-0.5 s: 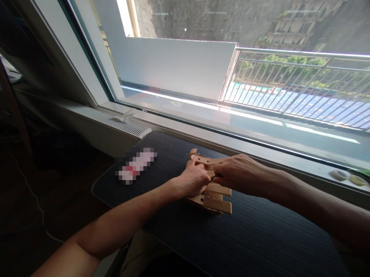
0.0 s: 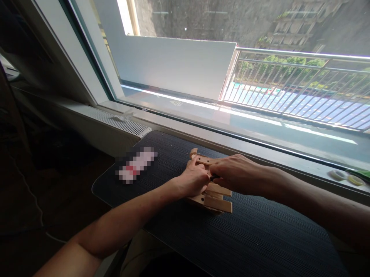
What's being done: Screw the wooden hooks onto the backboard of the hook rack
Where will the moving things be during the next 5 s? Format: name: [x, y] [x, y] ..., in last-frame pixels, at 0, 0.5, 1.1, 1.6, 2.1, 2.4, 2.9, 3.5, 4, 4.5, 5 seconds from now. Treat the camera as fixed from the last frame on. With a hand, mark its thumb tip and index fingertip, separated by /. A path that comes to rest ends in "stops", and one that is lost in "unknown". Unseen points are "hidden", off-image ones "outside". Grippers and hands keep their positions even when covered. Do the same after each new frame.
left hand: [209, 184]/[207, 185] [205, 184]/[203, 184] [205, 182]/[203, 183] [204, 182]/[203, 186] [180, 177]/[185, 169] [182, 182]/[186, 170] [183, 182]/[186, 171] [184, 181]/[185, 171] [185, 184]/[187, 174] [187, 187]/[189, 177] [186, 188]/[188, 178]
right hand: [218, 178]/[219, 183] [219, 179]/[215, 185] [217, 176]/[216, 179] [218, 177]/[214, 182] [216, 171]/[212, 175] [213, 170]/[216, 176] [214, 170]/[215, 177] [216, 171]/[215, 177] [217, 171]/[216, 178] [216, 170]/[215, 177] [218, 173]/[217, 179]

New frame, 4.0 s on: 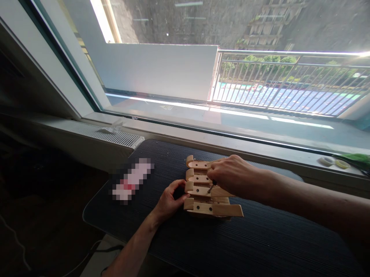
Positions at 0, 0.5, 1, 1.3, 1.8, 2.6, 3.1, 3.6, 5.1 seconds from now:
right hand: [220, 178]/[220, 185] [219, 177]/[218, 184] [221, 179]/[221, 186] [220, 179]/[220, 185] [216, 177]/[216, 183] [223, 181]/[221, 184] [220, 179]/[221, 185] [216, 179]/[216, 184] [217, 174]/[214, 180]

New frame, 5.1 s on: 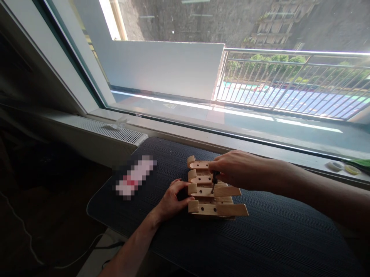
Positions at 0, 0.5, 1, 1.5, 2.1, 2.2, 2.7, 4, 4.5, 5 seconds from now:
black-handled screwdriver: [215, 177] [214, 176] [216, 179] [217, 180] [218, 180] [218, 180] [218, 180] [217, 183] [220, 199] [219, 191]
right hand: [221, 174]/[218, 180] [220, 172]/[219, 177] [222, 177]/[220, 182] [223, 177]/[221, 182] [224, 175]/[222, 182] [225, 175]/[223, 182] [225, 177]/[222, 183] [225, 181]/[222, 189] [233, 203]/[223, 210] [222, 189]/[227, 198]

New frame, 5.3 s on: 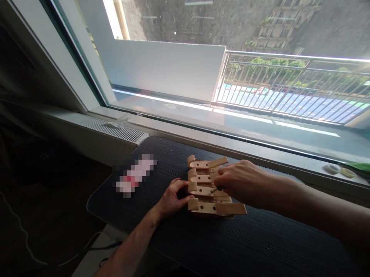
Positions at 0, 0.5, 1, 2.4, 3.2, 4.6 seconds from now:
right hand: [227, 186]/[225, 194] [222, 184]/[222, 187] [224, 183]/[223, 186] [225, 184]/[222, 192] [225, 179]/[227, 189] [223, 170]/[222, 169]

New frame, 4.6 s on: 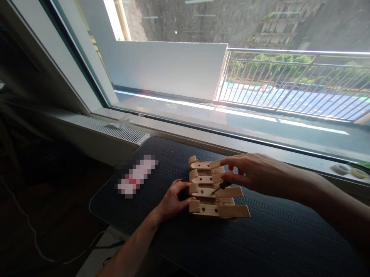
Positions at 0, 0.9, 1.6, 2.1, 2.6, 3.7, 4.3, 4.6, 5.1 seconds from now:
black-handled screwdriver: [224, 185] [225, 176] [212, 172] [201, 173] [281, 197] [259, 179] [282, 240] [284, 243] [263, 199]
right hand: [225, 171]/[223, 170] [226, 161]/[224, 164] [211, 162]/[205, 156] [195, 165]/[196, 164] [237, 171]/[230, 168] [234, 160]/[227, 155] [246, 214]/[248, 221] [246, 215]/[249, 222] [242, 182]/[235, 181]

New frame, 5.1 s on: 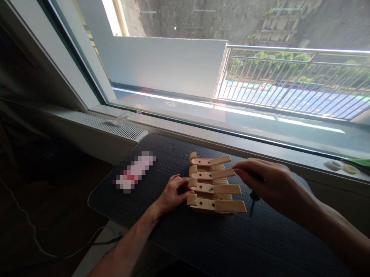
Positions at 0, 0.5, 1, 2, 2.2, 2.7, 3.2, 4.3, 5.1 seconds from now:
black-handled screwdriver: [256, 191] [217, 177] [216, 178] [216, 177] [216, 177] [215, 179] [217, 183] stops
right hand: [237, 176]/[230, 175] [209, 164]/[205, 163] [208, 164]/[204, 163] [208, 162]/[205, 161] [207, 161]/[204, 161] [207, 167]/[202, 166] [222, 178]/[220, 187] [225, 178]/[219, 184] [226, 178]/[222, 187]

